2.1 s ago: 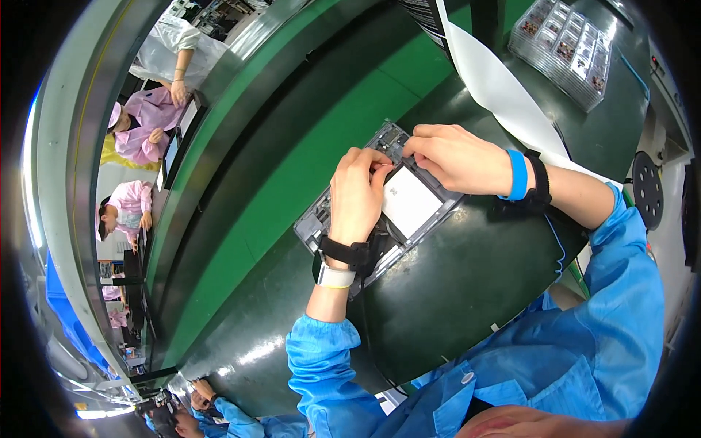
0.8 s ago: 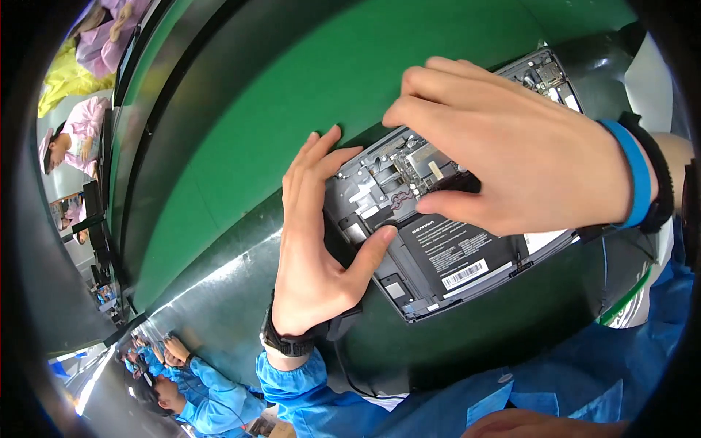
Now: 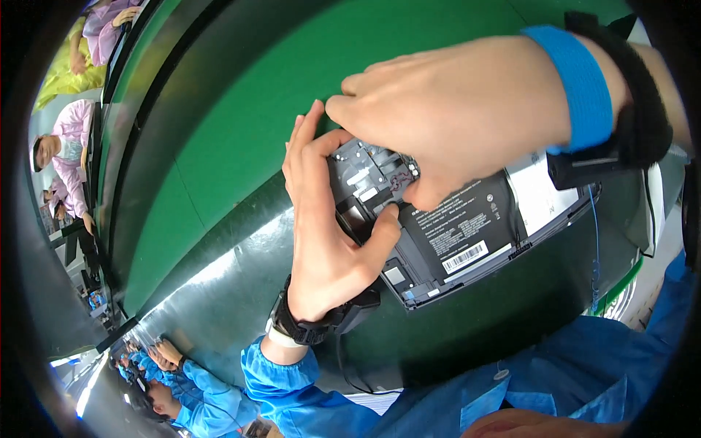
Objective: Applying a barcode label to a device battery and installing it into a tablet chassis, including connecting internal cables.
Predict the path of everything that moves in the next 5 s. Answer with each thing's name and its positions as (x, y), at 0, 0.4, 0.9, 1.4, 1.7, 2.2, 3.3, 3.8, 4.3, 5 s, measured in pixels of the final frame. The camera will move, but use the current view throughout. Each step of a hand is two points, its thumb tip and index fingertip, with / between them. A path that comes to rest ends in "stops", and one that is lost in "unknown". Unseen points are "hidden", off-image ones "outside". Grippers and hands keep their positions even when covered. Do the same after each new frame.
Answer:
open gray tablet chassis with battery: (466, 175) (467, 167) (468, 163) (468, 154) (473, 155) (469, 153) (494, 159) (470, 171) (473, 174) (496, 178)
left hand: (377, 209)/(350, 134) (378, 209)/(347, 137) (376, 210)/(336, 143) (383, 193)/(352, 138) (385, 192)/(349, 128) (387, 187)/(346, 128) (394, 200)/(371, 128) (433, 278)/(399, 198) (438, 279)/(408, 201) (429, 271)/(415, 205)
right hand: (419, 172)/(355, 122) (408, 157)/(342, 105) (412, 123)/(355, 85) (421, 124)/(365, 89) (430, 117)/(375, 78) (435, 127)/(394, 97) (423, 133)/(390, 118) (482, 236)/(448, 197) (489, 241)/(459, 205) (515, 221)/(499, 188)

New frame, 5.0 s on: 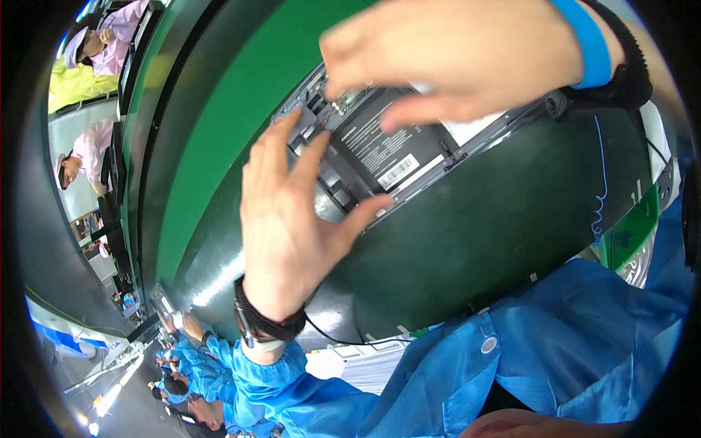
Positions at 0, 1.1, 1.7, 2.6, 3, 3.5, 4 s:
open gray tablet chassis with battery: (407, 99) (444, 82) (456, 95) (429, 90) stops
left hand: (363, 199)/(323, 132) (406, 117)/(356, 19) (417, 104)/(385, 35) (364, 132)/(345, 64) (378, 127)/(349, 63) (375, 127)/(350, 62) (382, 102)/(349, 47)
right hand: (412, 125)/(378, 95) (480, 75)/outside (486, 95)/outside (476, 62)/outside (458, 67)/outside (462, 78)/(452, 5) (473, 34)/outside

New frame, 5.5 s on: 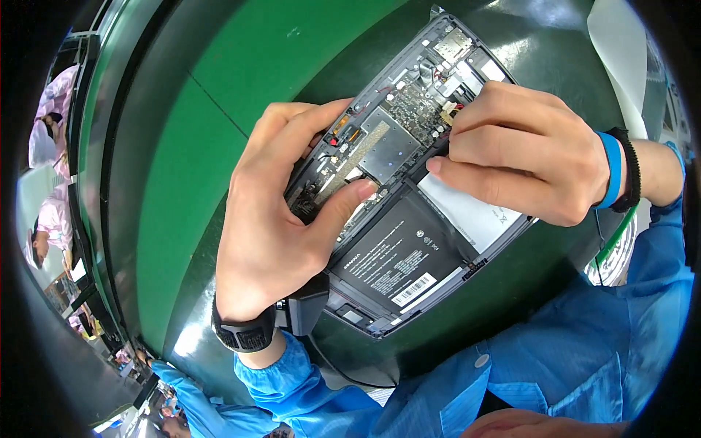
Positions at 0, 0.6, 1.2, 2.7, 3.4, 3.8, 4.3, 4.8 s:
open gray tablet chassis with battery: (414, 170) (411, 177) (408, 181) (389, 196) (406, 203) (414, 173) (402, 200) (402, 200)
left hand: (353, 189)/(346, 109) (354, 187)/(345, 105) (359, 187)/(345, 102) (327, 169)/(299, 94) (365, 134)/(325, 54) (384, 122)/(344, 46) (91, 294)/(78, 259) (206, 270)/(174, 259)
right hand: (485, 187)/(451, 161) (441, 204)/(407, 191) (435, 211)/(412, 194) outside outside outside outside outside

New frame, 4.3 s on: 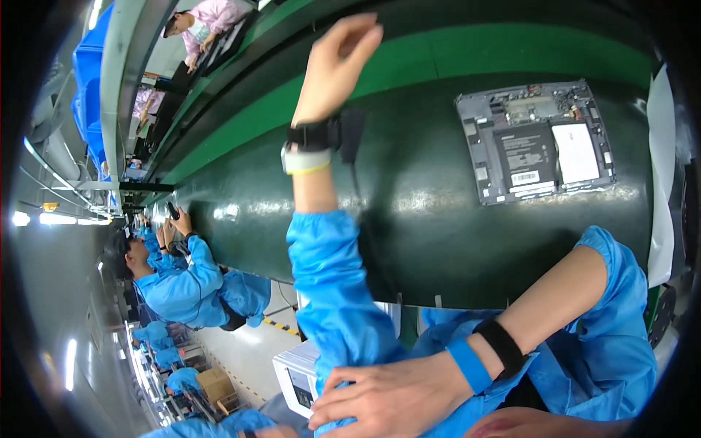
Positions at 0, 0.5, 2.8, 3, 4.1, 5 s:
left hand: (376, 33)/(374, 20) (369, 129)/(352, 105) (315, 141)/(318, 135) (318, 133)/(323, 125) (478, 171)/(491, 150) (502, 196)/(511, 184)
right hand: (358, 436)/outside (377, 390)/(342, 379) unknown

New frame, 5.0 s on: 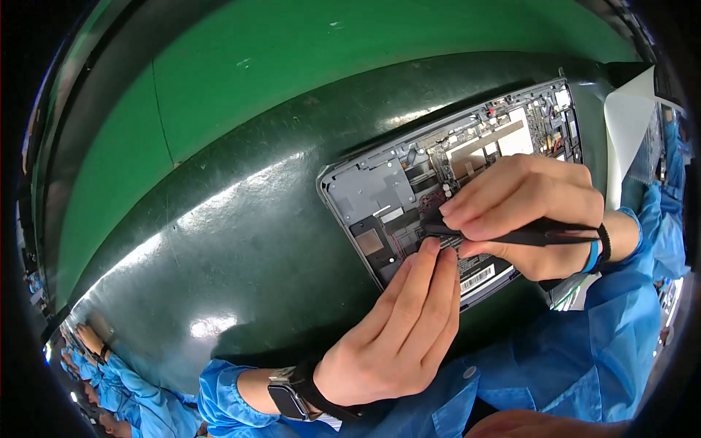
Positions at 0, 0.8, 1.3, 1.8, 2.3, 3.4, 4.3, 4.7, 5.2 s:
black tweezers: (513, 233) (499, 257) (499, 262) (500, 254) (506, 253) (518, 241) stops
right hand: (463, 256)/(475, 228) (458, 265)/(475, 244) (455, 262)/(478, 250) (453, 259)/(472, 242) (463, 264)/(483, 245) (473, 249)/(496, 229) (473, 249)/(493, 236) (471, 246)/(501, 231) (462, 249)/(494, 235)

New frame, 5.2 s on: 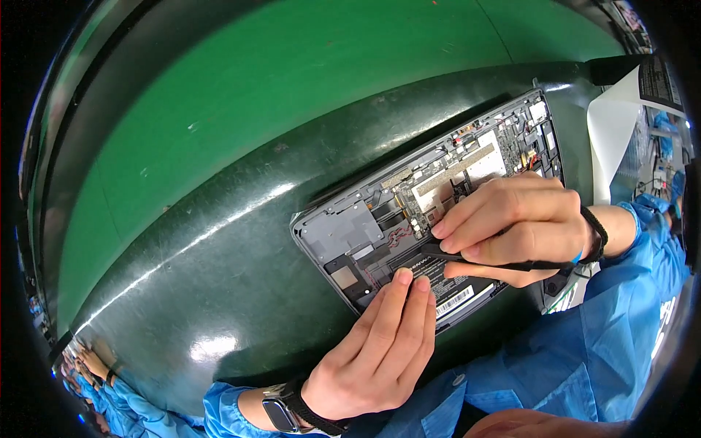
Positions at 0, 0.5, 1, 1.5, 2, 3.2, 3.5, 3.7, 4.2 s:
black tweezers: (497, 263) (455, 258) (504, 245) (508, 245) (499, 273) (522, 256) (518, 275) (517, 241) (526, 250)
left hand: (409, 322)/(420, 300) (420, 322)/(429, 298) (414, 318)/(425, 292) (416, 319)/(424, 294) (415, 321)/(421, 295) (438, 305)/(444, 282) (439, 308)/(445, 280) (435, 307)/(437, 274) (430, 305)/(436, 264)
right hand: (447, 269)/(475, 256) (468, 279)/(475, 261) (461, 255)/(481, 241) (462, 255)/(487, 243) (456, 260)/(479, 253) (471, 255)/(497, 240) (490, 268)/(492, 247) (477, 244)/(489, 236) (477, 248)/(497, 233)

